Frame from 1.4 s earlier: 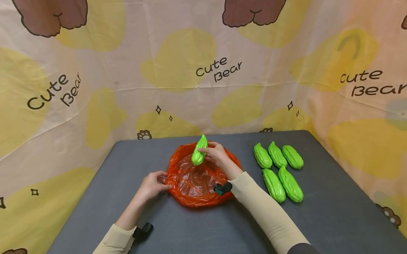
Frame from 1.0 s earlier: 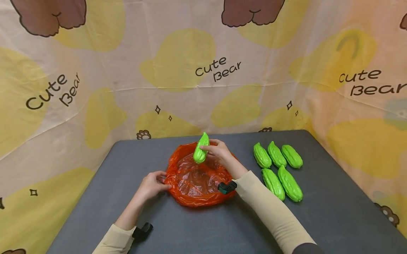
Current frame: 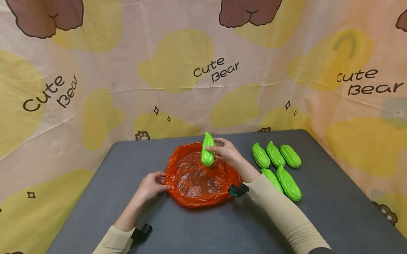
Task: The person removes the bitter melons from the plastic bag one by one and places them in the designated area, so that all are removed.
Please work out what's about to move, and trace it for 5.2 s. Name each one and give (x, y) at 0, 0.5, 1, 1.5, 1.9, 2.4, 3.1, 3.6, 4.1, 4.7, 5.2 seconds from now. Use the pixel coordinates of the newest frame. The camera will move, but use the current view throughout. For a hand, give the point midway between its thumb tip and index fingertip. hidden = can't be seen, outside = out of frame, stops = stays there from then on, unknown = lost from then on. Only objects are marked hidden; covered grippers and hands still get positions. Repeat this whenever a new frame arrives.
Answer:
green bitter melon: (208, 150) (214, 151) (220, 153) (229, 155) (239, 155) (248, 159) (262, 161) (274, 162) (285, 164) (296, 167) (304, 173)
right hand: (207, 143) (212, 145) (218, 146) (227, 148) (237, 149) (246, 152) (261, 154) unknown

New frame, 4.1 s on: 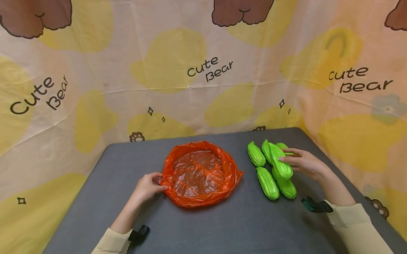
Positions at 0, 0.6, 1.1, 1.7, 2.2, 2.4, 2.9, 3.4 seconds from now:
green bitter melon: (280, 162) (291, 165) (299, 170) (301, 179) stops
right hand: (279, 155) (292, 157) (298, 163) (300, 171) stops

